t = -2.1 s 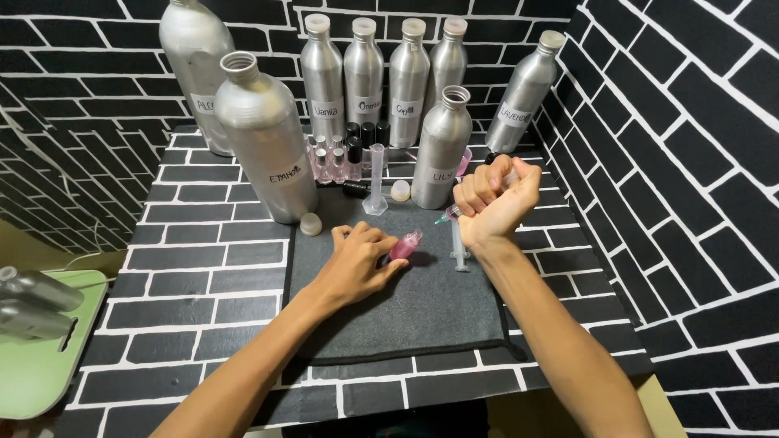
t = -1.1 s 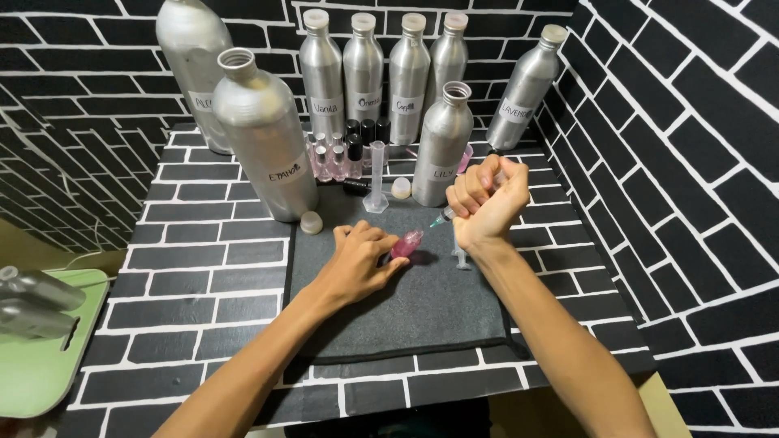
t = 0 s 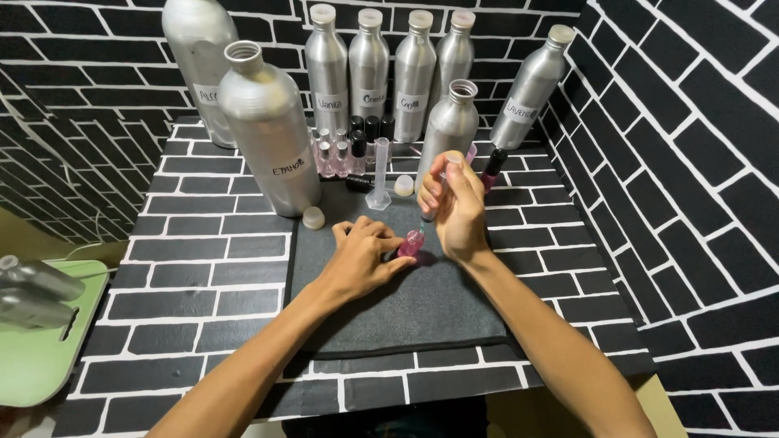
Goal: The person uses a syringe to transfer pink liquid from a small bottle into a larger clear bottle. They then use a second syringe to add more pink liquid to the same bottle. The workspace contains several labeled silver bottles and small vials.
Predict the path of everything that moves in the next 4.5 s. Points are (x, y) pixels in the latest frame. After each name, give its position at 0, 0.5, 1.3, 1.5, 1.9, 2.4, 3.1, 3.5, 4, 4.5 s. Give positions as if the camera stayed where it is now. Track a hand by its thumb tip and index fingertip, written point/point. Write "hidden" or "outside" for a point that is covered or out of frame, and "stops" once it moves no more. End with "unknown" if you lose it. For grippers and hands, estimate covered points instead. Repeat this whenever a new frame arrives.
clear syringe with green needle hub: (441, 191) (437, 192) (436, 192) (439, 190) (444, 187) (446, 187) (447, 186) (450, 186) (452, 186) (457, 186)
right hand: (452, 163)/(431, 171) (448, 161)/(427, 174) (445, 161)/(427, 173) (449, 157)/(431, 168) (458, 153)/(440, 165) (462, 153)/(442, 165) (469, 150)/(447, 158) (475, 148)/(448, 155) (478, 146)/(449, 175) (486, 146)/(453, 178)

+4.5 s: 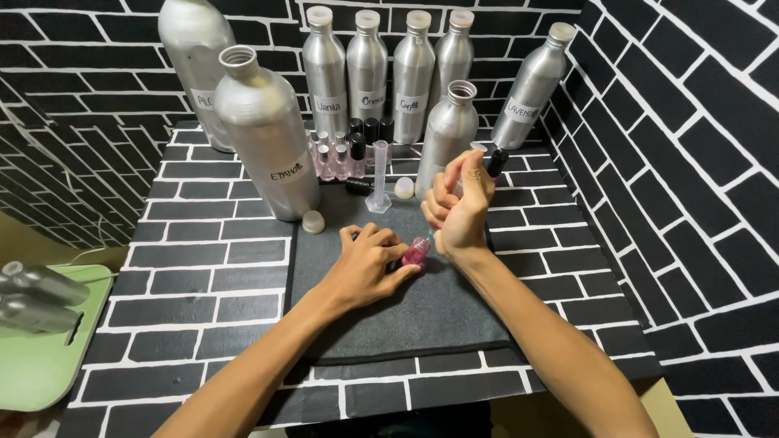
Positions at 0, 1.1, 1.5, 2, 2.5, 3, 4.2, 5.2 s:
clear syringe with green needle hub: (456, 190) (473, 191) (490, 190) (489, 190) stops
right hand: (486, 149)/(452, 182) (538, 157)/(476, 183) (556, 150)/(495, 188) (547, 150)/(496, 188) (544, 159)/(491, 196) (542, 158)/(492, 199) (535, 149)/(501, 187) (526, 154)/(498, 184)

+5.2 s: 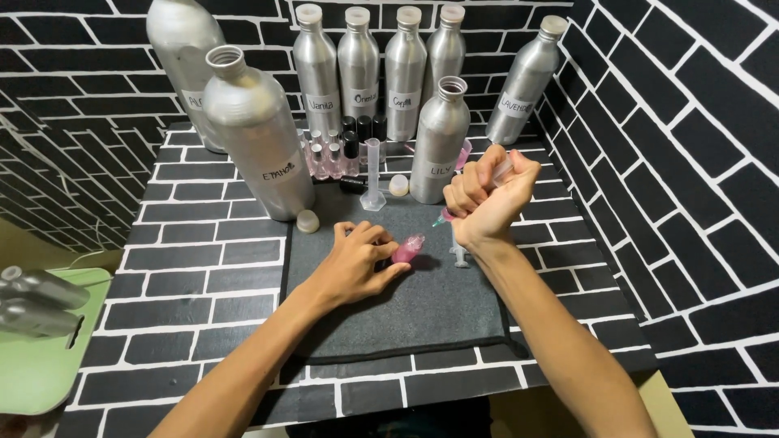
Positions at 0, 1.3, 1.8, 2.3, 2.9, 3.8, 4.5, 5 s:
clear syringe with green needle hub: (478, 192) (471, 194) (470, 195) (455, 197) (444, 199) (440, 194) (443, 189) (447, 191)
right hand: (517, 149)/(490, 180) (504, 154)/(487, 180) (499, 156)/(483, 182) (476, 169)/(459, 184) (455, 166)/(432, 171) (452, 162)/(433, 169) (460, 158)/(442, 159) (467, 156)/(451, 162)

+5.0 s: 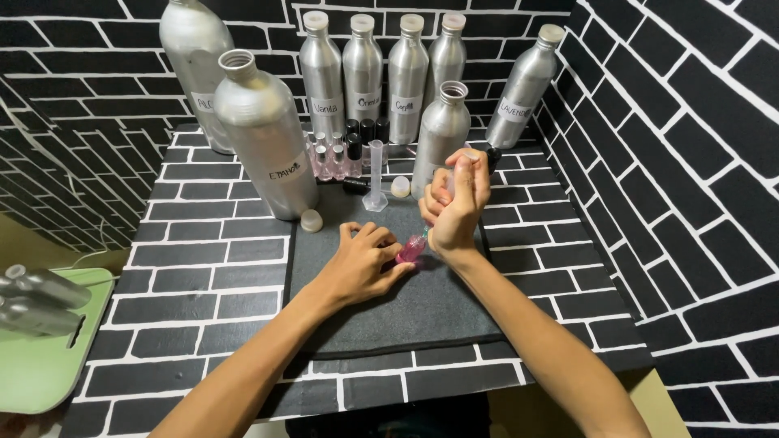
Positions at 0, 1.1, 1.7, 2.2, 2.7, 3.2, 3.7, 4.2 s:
clear syringe with green needle hub: (448, 191) (447, 189) (452, 189) (450, 191) (459, 189) (472, 189) stops
right hand: (467, 157)/(452, 164) (471, 155)/(449, 157) (484, 152)/(456, 152) (480, 154)/(451, 154) (497, 153)/(463, 155) (526, 154)/(461, 193) (532, 154)/(472, 190) (519, 145)/(473, 186)

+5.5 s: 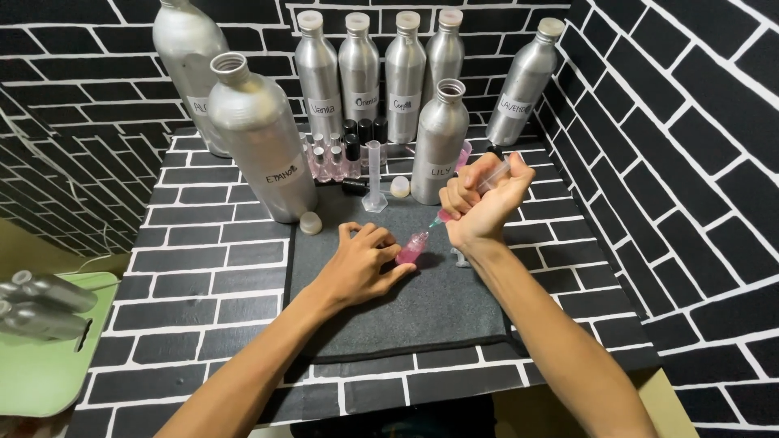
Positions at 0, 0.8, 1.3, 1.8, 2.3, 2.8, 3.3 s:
right hand: (518, 151)/(474, 183) (515, 149)/(480, 179) (511, 149)/(483, 178) (511, 150)/(485, 178) (508, 153)/(484, 177) (506, 154)/(484, 171) (501, 154)/(479, 168)

